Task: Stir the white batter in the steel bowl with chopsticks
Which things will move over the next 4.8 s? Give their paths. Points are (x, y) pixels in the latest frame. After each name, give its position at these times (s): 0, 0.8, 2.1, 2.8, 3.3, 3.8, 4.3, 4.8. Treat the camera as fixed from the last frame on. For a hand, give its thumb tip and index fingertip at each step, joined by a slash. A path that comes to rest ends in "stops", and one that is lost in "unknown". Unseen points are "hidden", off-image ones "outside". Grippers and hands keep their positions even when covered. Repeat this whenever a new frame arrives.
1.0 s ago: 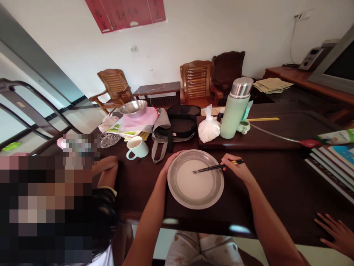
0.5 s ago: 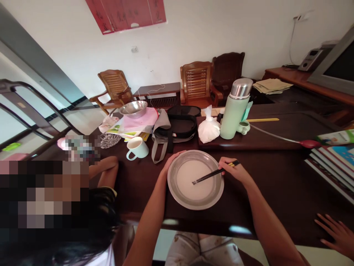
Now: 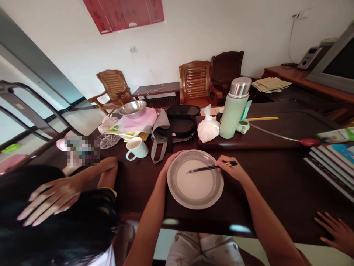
pair of black chopsticks: (213, 168) (219, 165) (214, 171) (217, 171) (213, 169) (220, 165) (216, 171) (213, 168)

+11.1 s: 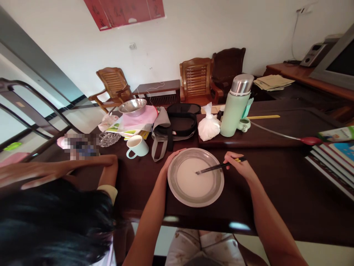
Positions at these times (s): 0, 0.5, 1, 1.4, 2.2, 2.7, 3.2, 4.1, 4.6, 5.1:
pair of black chopsticks: (221, 166) (214, 170) (217, 164) (219, 165) (221, 166) (212, 170) (216, 163) (217, 170) (213, 165) (220, 167)
right hand: (223, 157)/(223, 165) (218, 162)/(219, 168) (220, 159)/(221, 165) (221, 158)/(222, 165) (223, 157)/(223, 165) (217, 163)/(218, 168) (220, 159)/(221, 165) (220, 160)/(221, 168) (218, 161)/(218, 167) (221, 158)/(222, 166)

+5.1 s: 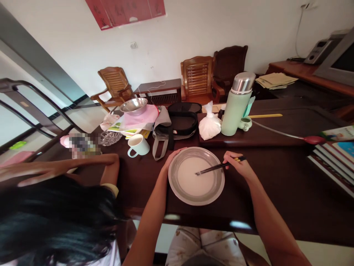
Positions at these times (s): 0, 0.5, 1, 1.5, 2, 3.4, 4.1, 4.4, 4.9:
pair of black chopsticks: (220, 166) (212, 168) (216, 165) (220, 167) (212, 168) (213, 169) (216, 169) (220, 170) (212, 174)
left hand: (181, 151)/(187, 149) (181, 151)/(186, 148) (181, 151)/(187, 149) (180, 151)/(186, 149) (180, 151)/(186, 148) (180, 151)/(186, 149) (180, 152)/(186, 150) (179, 153)/(184, 154) (179, 155)/(186, 156)
right hand: (222, 157)/(222, 164) (217, 161)/(218, 167) (220, 158)/(221, 165) (221, 157)/(222, 165) (217, 162)/(219, 167) (218, 161)/(219, 167) (220, 159)/(221, 167) (222, 158)/(223, 167) (218, 167)/(219, 172)

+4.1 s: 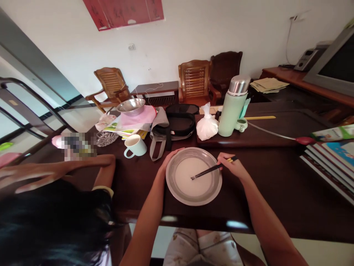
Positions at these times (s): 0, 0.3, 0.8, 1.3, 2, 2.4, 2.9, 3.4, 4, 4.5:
right hand: (218, 157)/(219, 165) (220, 157)/(221, 165) (216, 165)/(217, 171) (221, 157)/(221, 165) (222, 157)/(222, 165) (222, 157)/(222, 165) (217, 161)/(218, 166) (221, 157)/(221, 165) (218, 160)/(219, 166) (218, 160)/(218, 168)

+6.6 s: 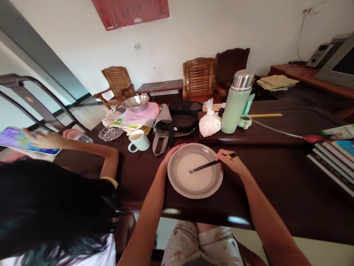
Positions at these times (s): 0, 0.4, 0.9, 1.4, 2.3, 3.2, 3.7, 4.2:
pair of black chopsticks: (213, 163) (210, 162) (218, 160) (212, 164) (216, 159) (216, 164) (211, 160) (220, 159)

